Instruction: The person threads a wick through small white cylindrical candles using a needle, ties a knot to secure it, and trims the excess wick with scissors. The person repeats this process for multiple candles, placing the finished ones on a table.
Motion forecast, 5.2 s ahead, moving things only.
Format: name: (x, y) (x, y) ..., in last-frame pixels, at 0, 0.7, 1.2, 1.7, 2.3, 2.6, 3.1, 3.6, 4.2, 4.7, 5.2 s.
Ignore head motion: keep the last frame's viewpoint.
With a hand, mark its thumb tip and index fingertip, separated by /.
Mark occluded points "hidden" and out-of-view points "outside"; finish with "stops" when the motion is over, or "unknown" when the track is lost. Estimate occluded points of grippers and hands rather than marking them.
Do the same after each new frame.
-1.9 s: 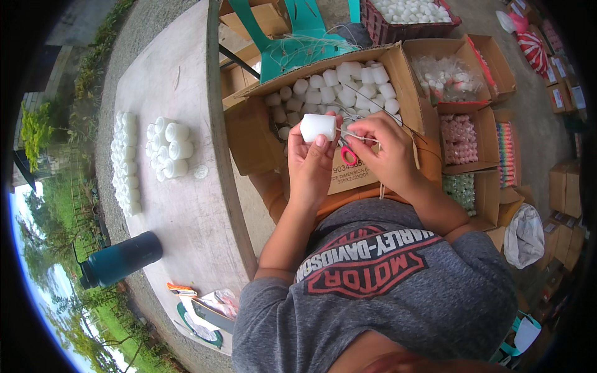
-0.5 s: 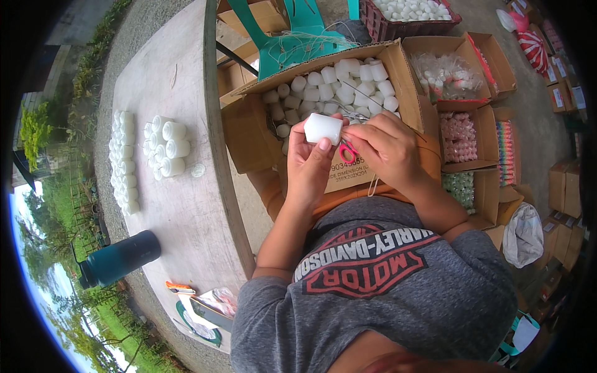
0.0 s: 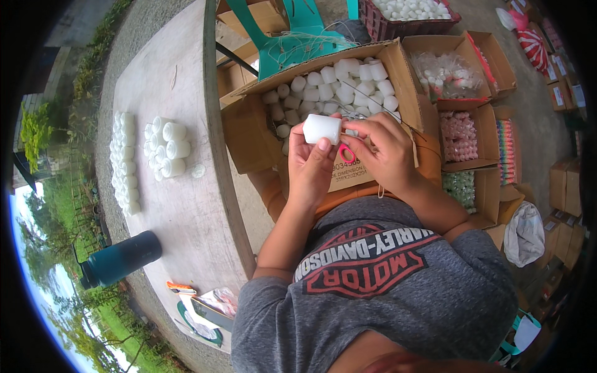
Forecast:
small white cylindrical candle: (323, 129) (322, 130) (314, 130) (329, 139) (322, 129) (328, 128) (342, 132) (354, 135) (330, 131) (337, 139) (343, 152)
long white wick string: (381, 189) (377, 191) (375, 187) (372, 195) (360, 148) (456, 136) (452, 121) (451, 116) (397, 91) (407, 89) (404, 94)
left hand: (324, 139)/(316, 121) (324, 140)/(315, 122) (323, 141)/(302, 116) (338, 148)/(327, 121) (333, 138)/(328, 119) (339, 137)/(333, 122) (359, 149)/(361, 137) (357, 130)/(359, 126) (318, 122)/(331, 120) (334, 133)/(336, 134) (342, 144)/(341, 144)
right hand: (349, 138)/(351, 128) (350, 135)/(351, 128) (346, 140)/(349, 129) (339, 140)/(340, 131) (402, 126)/(408, 121) unknown

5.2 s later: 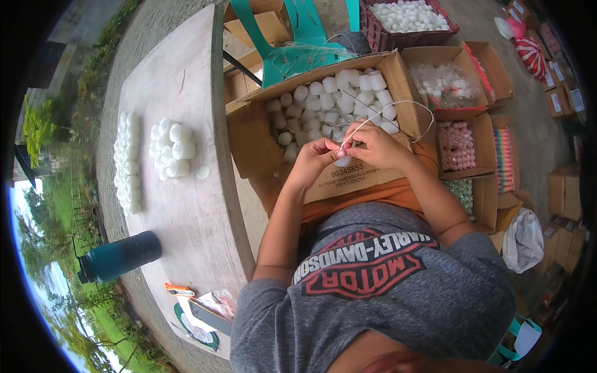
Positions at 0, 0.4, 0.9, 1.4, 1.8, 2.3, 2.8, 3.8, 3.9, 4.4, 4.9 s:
small white cylindrical candle: (342, 159) (342, 154) (341, 149) (340, 145) (344, 142) (343, 147) (342, 143) (345, 141) (347, 144) (365, 143) (376, 138)
long white wick string: (401, 103) (400, 106) (398, 107) (396, 111) (398, 114) (382, 118) (387, 121) (388, 145) (402, 142) (445, 159) (442, 170)
left hand: (342, 151)/(340, 151) (340, 139)/(338, 136) (336, 140)/(335, 132) (335, 139)/(342, 137) (336, 138)/(330, 137) (335, 139)/(340, 139) (341, 142)/(339, 138) (327, 134)/(327, 127) (336, 139)/(341, 132) (367, 156)/(371, 150) (292, 144)/(291, 136)
right hand: (348, 152)/(349, 147) (347, 144)/(353, 139) (345, 139)/(348, 132) (343, 139)/(347, 130) (345, 135)/(354, 125) (346, 140)/(345, 136) (343, 143)/(346, 136) (455, 170)/(436, 184) (476, 166)/(448, 183) (528, 195)/(503, 211) (546, 237)/(532, 230)

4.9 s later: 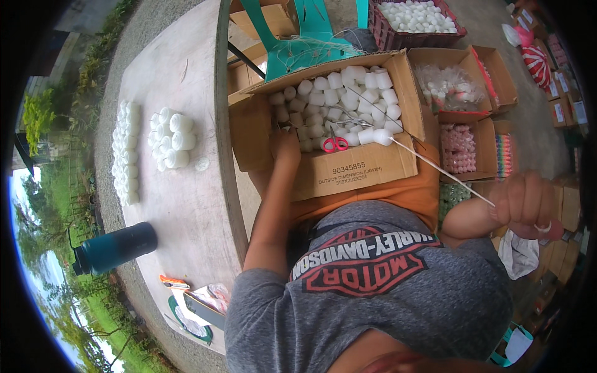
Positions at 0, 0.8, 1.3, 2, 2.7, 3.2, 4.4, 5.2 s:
small white cylindrical candle: hidden (319, 142) (319, 144) (321, 143) (323, 142) (323, 142) (335, 145) (306, 122)
long white wick string: (448, 173) (348, 146) (335, 150) (342, 149) (352, 147) (356, 143) (358, 137) (344, 136)
left hand: (294, 138)/(293, 129) (302, 146)/(321, 122) (301, 152)/(318, 125) (309, 155)/(317, 122) (319, 156)/(317, 120) (322, 156)/(315, 124) (346, 163)/(326, 123) (289, 119)/(311, 108)
right hand: (546, 247)/(533, 240) (362, 155)/(363, 144) (348, 158)/(348, 150) (354, 155)/(355, 149) (352, 155)/(353, 139) (355, 147)/(361, 133) (348, 143)/(357, 128) (343, 142)/(346, 129)

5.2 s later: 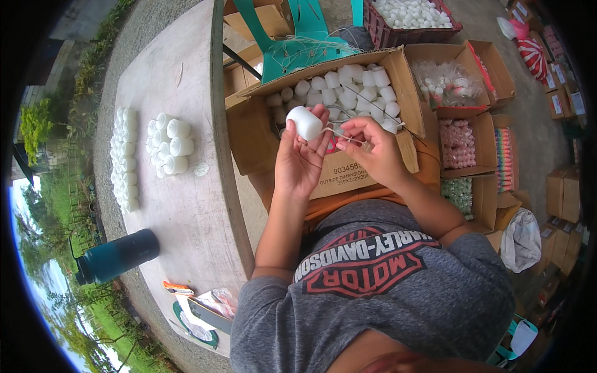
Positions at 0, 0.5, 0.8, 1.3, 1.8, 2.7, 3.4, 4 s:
small white cylindrical candle: (304, 123) (278, 120) (291, 120) (288, 121) (291, 121) (289, 121) (252, 124) (275, 134)
long white wick string: (343, 136) (334, 118) (321, 137) (323, 134) (319, 140) (329, 130) (321, 154) (316, 172)
left hand: (286, 121)/(308, 109) (259, 123)/(283, 110) (270, 121)/(296, 111) (268, 123)/(297, 111) (269, 124)/(294, 108) (269, 124)/(289, 110) (242, 128)/(253, 117) (265, 129)/(285, 120)
right hand: (342, 143)/(345, 129) (357, 134)/(358, 128) (346, 151)/(349, 143) (347, 149)/(351, 143) (344, 153)/(347, 149) (351, 147)/(353, 146) (332, 145)/(326, 138) (321, 171)/(319, 166)

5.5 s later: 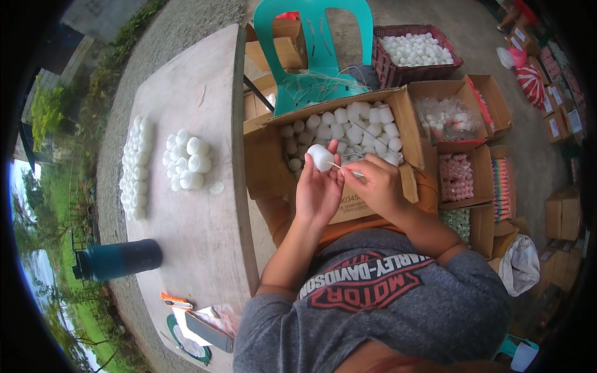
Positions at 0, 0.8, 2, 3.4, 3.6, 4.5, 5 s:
small white cylindrical candle: (321, 158) (326, 158) (331, 161) stops
long white wick string: (343, 169) (343, 164) hidden (357, 171) (357, 171) (314, 158) (353, 156)
left hand: (304, 155)/(324, 145) (315, 157)/(327, 146) (322, 160)/(332, 149) (327, 162)/(329, 153) (329, 164)/(328, 152) (335, 168)/(327, 152) (343, 172)/(334, 156)
right hand: (347, 173)/(350, 169) (350, 169)/(353, 162) (351, 169)/(350, 163) (355, 171)/(357, 165) (355, 172)/(357, 165) (354, 175)/(357, 160) (420, 154)/(399, 150)

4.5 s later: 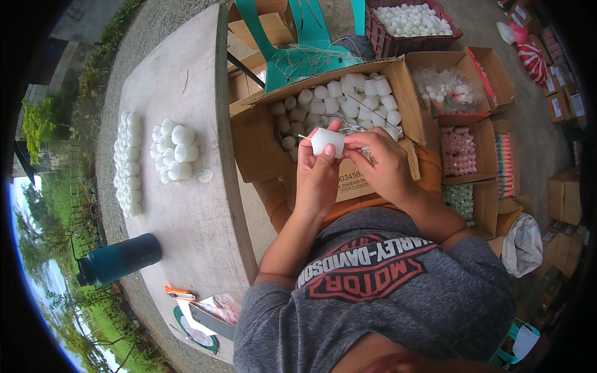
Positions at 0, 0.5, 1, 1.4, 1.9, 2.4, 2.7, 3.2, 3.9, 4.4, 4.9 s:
small white cylindrical candle: (327, 143) (323, 142) (342, 162) (318, 157) (335, 151) (334, 153) (335, 159) (336, 153) (337, 150) hidden hidden
long white wick string: (304, 137) (342, 137) (414, 113) (327, 139) (337, 132) (332, 136) (334, 143) (339, 145) (338, 139) (340, 140) (364, 142)
left hand: (328, 146)/(319, 130) (337, 149)/(326, 133) (338, 155)/(343, 156) (318, 140)/(324, 140) (335, 143)/(339, 144) (332, 146)/(334, 145) (338, 151)/(335, 150) (334, 145)/(334, 142) (335, 144)/(332, 138) (334, 146)/(337, 138) (336, 146)/(340, 142)
right hand: (350, 154)/(351, 137) (423, 133)/(397, 128) (480, 83)/(493, 48) (339, 140)/(331, 127) (344, 124)/(345, 120) (347, 149)/(340, 140) (345, 150)/(345, 144) (349, 145)/(349, 141) (346, 146)/(346, 140) (343, 145)/(346, 141) (387, 140)/(391, 151)

